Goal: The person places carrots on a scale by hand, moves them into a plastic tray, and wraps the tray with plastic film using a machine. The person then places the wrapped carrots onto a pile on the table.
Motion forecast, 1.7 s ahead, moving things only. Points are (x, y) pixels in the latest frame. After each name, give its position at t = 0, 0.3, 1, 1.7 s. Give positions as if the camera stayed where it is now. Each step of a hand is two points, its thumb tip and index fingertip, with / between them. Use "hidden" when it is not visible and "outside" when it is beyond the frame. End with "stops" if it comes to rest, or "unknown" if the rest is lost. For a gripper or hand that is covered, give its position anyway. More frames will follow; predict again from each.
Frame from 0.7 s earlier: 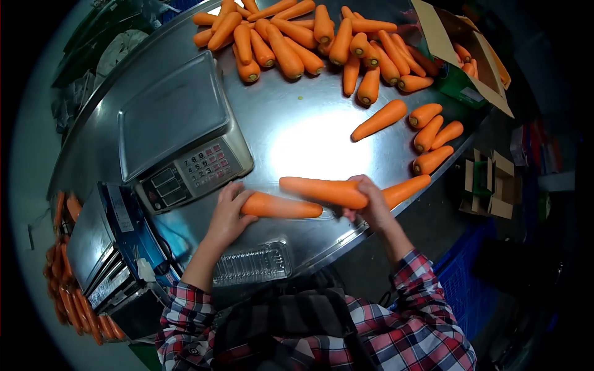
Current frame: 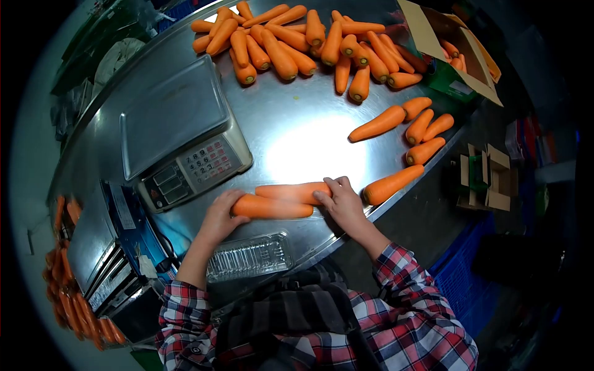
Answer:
orange carrot: (272, 209) (264, 212) (257, 213) (96, 276)
orange carrot: (295, 193) (285, 195) (279, 202) (92, 261)
left hand: (246, 220)/(243, 193) (239, 223)/(235, 195) (230, 213)/(219, 192) (86, 290)/(81, 276)
right hand: (318, 196)/(327, 181) (313, 200)/(318, 187) (316, 213)/(315, 206) (110, 249)/(110, 239)

